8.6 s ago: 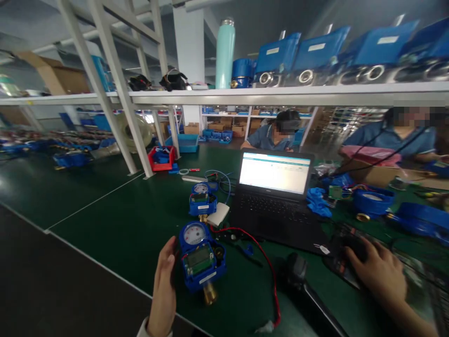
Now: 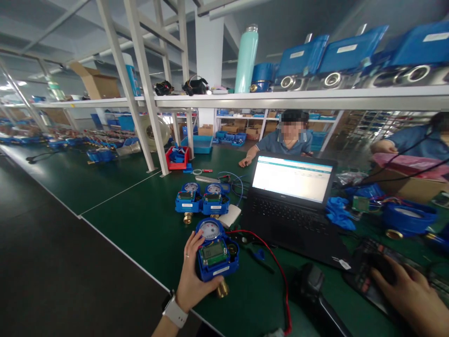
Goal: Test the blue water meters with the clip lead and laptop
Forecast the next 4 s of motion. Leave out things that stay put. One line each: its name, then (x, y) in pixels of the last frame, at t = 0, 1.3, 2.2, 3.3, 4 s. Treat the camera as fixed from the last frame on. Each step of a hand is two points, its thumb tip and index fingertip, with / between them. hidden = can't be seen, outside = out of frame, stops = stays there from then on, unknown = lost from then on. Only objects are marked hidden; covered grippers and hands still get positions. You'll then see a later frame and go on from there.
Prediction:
black handheld barcode scanner: (317, 301) (317, 301) (317, 301) (322, 309) outside
right hand: (369, 268)/(376, 250) (371, 262)/(374, 250) (372, 263)/(374, 251) outside/(320, 303) outside/(275, 330)

